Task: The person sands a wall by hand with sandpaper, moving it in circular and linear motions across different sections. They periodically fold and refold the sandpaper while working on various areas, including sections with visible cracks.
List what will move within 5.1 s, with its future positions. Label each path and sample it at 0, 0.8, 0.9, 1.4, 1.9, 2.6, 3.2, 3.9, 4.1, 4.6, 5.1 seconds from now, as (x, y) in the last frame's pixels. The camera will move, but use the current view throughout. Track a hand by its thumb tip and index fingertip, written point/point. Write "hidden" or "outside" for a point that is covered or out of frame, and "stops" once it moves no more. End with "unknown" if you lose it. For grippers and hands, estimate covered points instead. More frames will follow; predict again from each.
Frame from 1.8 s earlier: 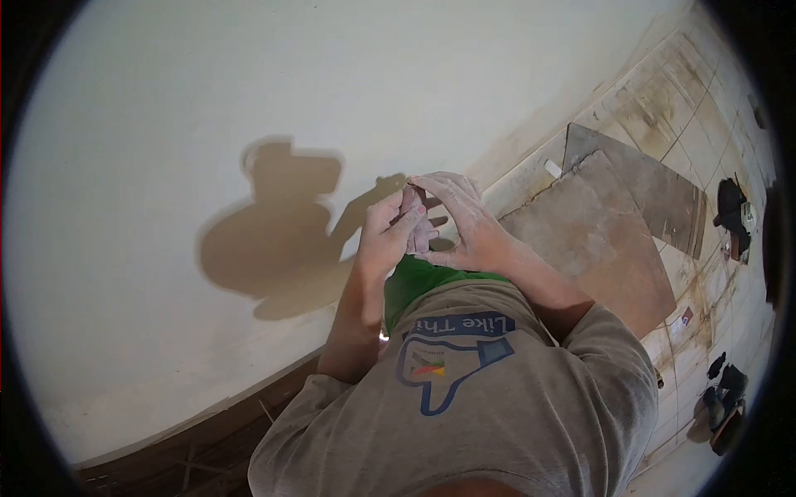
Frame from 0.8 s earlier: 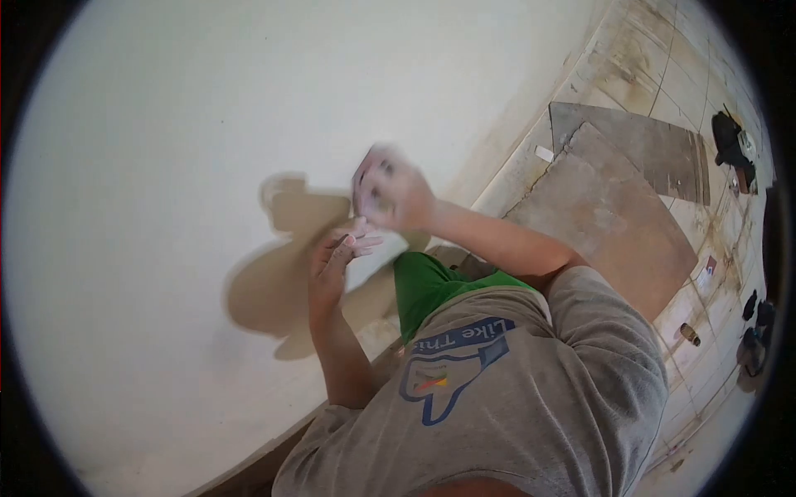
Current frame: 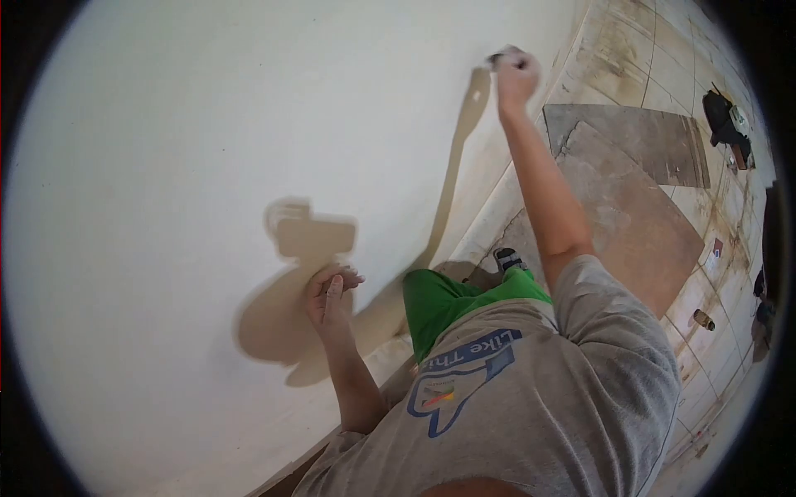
reddish-brown sandpaper sheet: (498, 58) (395, 191) (414, 174) (413, 244) (446, 242) (432, 254) (437, 221) (453, 145) (437, 143) (422, 117) (476, 42)
left hand: (335, 277)/(339, 268) (363, 285)/(369, 277) (363, 284)/(369, 275) (372, 277)/(376, 265) (432, 258)/(421, 231) (427, 258)/(422, 229) (416, 245)/(413, 223) (387, 254)/(394, 242) (384, 262)/(391, 250) (388, 248)/(395, 239) (393, 249)/(401, 241)
right hand: (478, 59)/(480, 55) (407, 209)/(406, 202) (419, 190)/(416, 181) (420, 246)/(419, 242) (451, 241)/(446, 224) (450, 245)/(443, 228) (430, 273)/(427, 219) (440, 171)/(449, 121) (431, 159)/(442, 123) (404, 139)/(425, 96) (456, 61)/(459, 39)

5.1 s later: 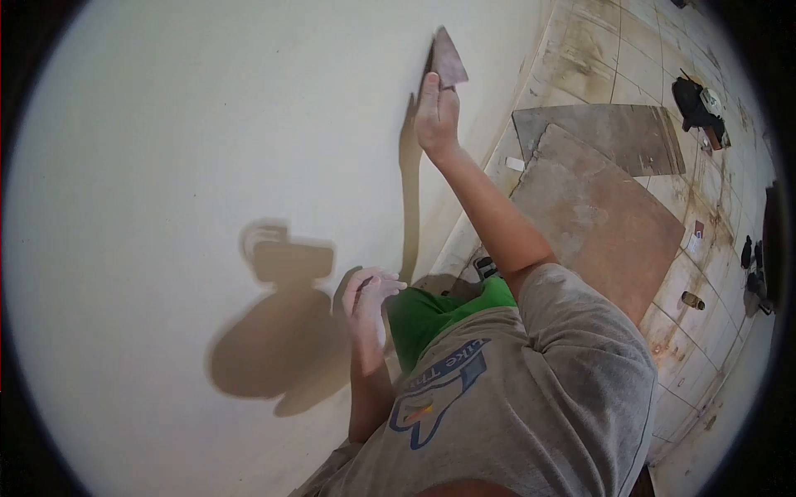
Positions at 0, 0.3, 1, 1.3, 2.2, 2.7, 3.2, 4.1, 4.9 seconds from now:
reddish-brown sandpaper sheet: (446, 58) (403, 150) (386, 222) (455, 133) (405, 315) (389, 311) (366, 315) (336, 337) (214, 206)
left hand: (374, 278)/(382, 269) (373, 281)/(380, 272) (374, 277)/(372, 259) (378, 279)/(376, 258) (411, 330)/(395, 314) (396, 322)/(387, 314) (370, 324)/(369, 321) (341, 350)/(335, 344) (307, 376)/(308, 372)
right hand: (427, 80)/(429, 56) (392, 172)/(399, 132) (393, 228)/(382, 193) (441, 162)/(444, 127) (428, 318)/(415, 304) (589, 291)/(586, 284) (581, 286)/(577, 278) (446, 318)/(440, 316) (209, 216)/(169, 188)

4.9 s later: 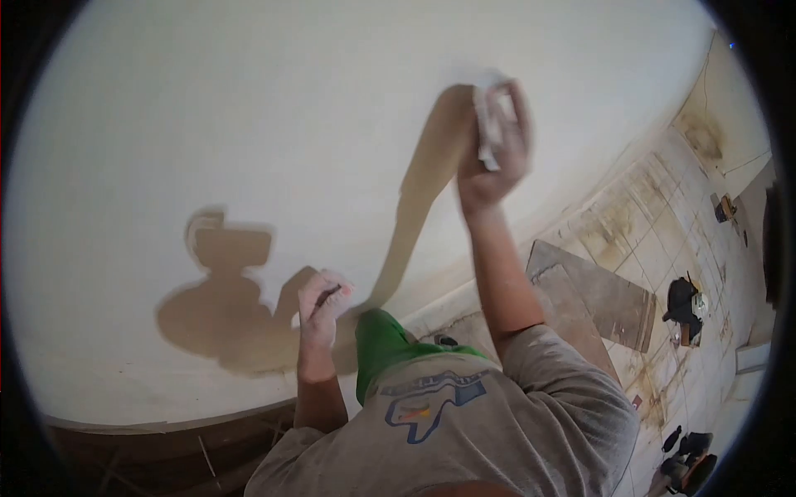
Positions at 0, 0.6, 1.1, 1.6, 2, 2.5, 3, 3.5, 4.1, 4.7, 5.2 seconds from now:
reddish-brown sandpaper sheet: (491, 122) (264, 51) (536, 100) (440, 199) (530, 62) (513, 133) (418, 172) (554, 16) (523, 182) (488, 179) (520, 155)
left hand: (343, 290)/(345, 288) (333, 299)/(342, 294) (338, 308)/(349, 305) (400, 311)/(402, 290) (391, 298)/(401, 289) (414, 306)/(420, 298) (412, 297)/(422, 291) (401, 284)/(410, 278) (411, 288)/(419, 283) (409, 298)/(412, 278) (417, 291)/(422, 274)
right hand: (470, 122)/(486, 93) (269, 107)/(226, 33) (513, 108)/(538, 83) (416, 219)/(426, 185) (494, 88)/(512, 44) (490, 150)/(506, 117) (423, 208)/(395, 166) (527, 53)/outside (509, 193)/(520, 166) (478, 198)/(478, 169) (515, 176)/(515, 133)

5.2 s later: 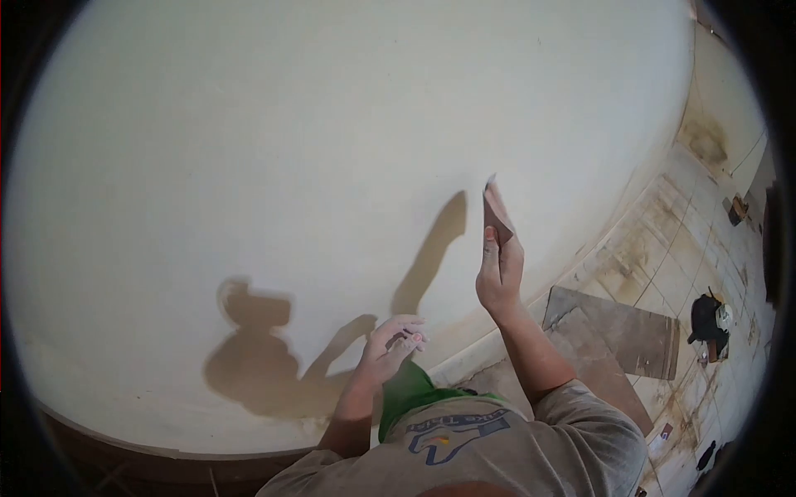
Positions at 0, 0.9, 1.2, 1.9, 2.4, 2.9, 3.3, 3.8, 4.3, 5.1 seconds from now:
reddish-brown sandpaper sheet: (496, 211) (506, 280) (567, 202) (489, 308) (458, 129) (481, 352) (434, 323) (132, 327) (316, 209) (414, 293)
left hand: (418, 338)/(423, 324) (416, 331)/(422, 327) (433, 335)/(439, 330) (423, 326)/(425, 328) (365, 268)/(370, 263) (435, 358)/(432, 339) (428, 336)/(443, 321) (152, 341)/(112, 301) (350, 229)/(336, 185) (435, 316)/(438, 285)
right hand: (493, 231)/(490, 192) (507, 278)/(512, 264) (560, 228)/(562, 188) (486, 315)/(485, 292) (455, 162)/(451, 112) (481, 353)/(479, 351) (440, 308)/(437, 307) (443, 314)/(439, 303) (443, 325)/(437, 323) (474, 339)/(467, 334)

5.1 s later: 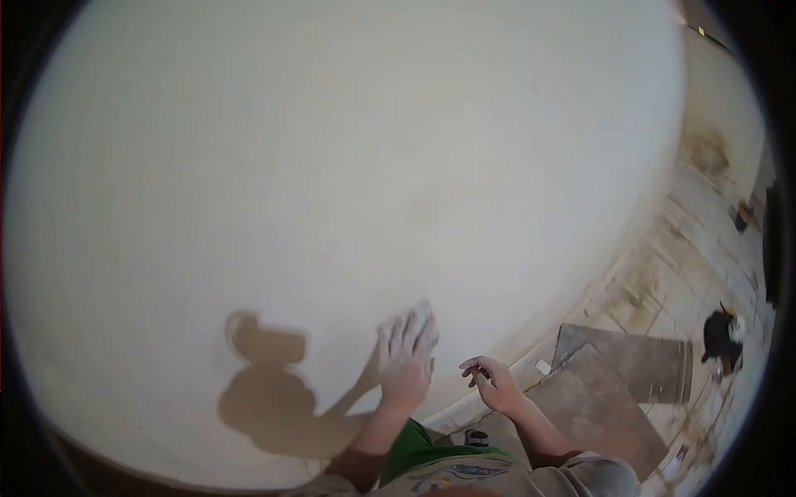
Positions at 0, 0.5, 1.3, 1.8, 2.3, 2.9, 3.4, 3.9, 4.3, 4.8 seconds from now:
reddish-brown sandpaper sheet: (408, 328) (442, 370) (428, 318) (377, 98) (490, 334) (434, 241) (392, 237) (315, 230) (357, 235) (442, 134)
left hand: (429, 351)/(432, 321) (416, 364)/(438, 348) (360, 363)/(382, 362) (358, 354)/(375, 347) (374, 349)/(389, 345) (371, 354)/(386, 354) (346, 383)/(359, 381) (313, 314)/(318, 297) (318, 336)/(329, 336) (325, 353)/(334, 353)
right hand: (471, 375)/(464, 370) (460, 371)/(439, 332) (422, 332)/(417, 307) (383, 151)/(353, 91) (488, 332)/(492, 320) (424, 266)/(420, 234) (503, 388)/(505, 383) (345, 255)/(311, 234) (361, 265)/(344, 234) (421, 174)/(427, 136)

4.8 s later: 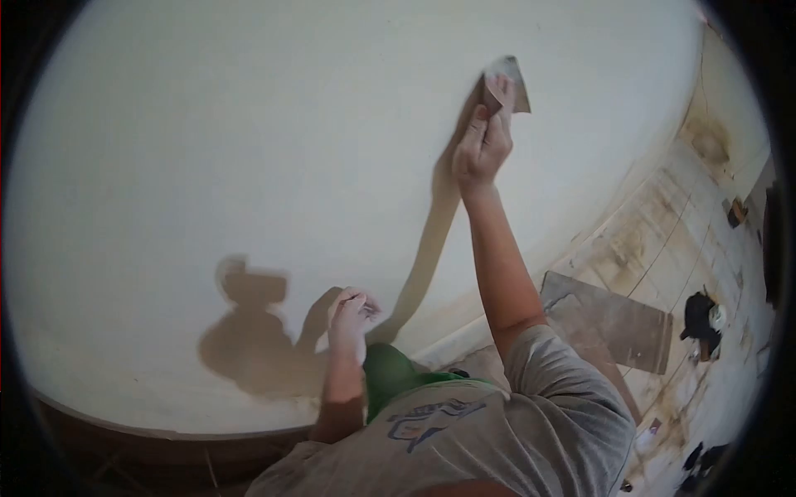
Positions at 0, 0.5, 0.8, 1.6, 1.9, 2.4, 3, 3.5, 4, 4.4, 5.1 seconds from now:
reddish-brown sandpaper sheet: (505, 87) (473, 82) (524, 40) (406, 279) (404, 276) (381, 283) (378, 288) (394, 308) (390, 314) (466, 209) (508, 190)
left hand: (359, 298)/(368, 297) (360, 324)/(366, 321) (327, 351)/(333, 349) (418, 305)/(413, 271) (396, 293)/(409, 281) (382, 289)/(395, 271) (382, 290)/(384, 290) (399, 310)/(395, 316) (395, 312)/(388, 315) (373, 318)/(377, 297) (364, 324)/(374, 309)
right hand: (478, 122)/(489, 86) (454, 120)/(462, 76) (503, 64)/(511, 30) (420, 298)/(422, 277) (409, 309)/(399, 288) (401, 289)/(407, 272) (391, 322)/(394, 281) (395, 332)/(394, 274) (408, 327)/(400, 281) (456, 224)/(481, 195) (501, 186)/(510, 193)

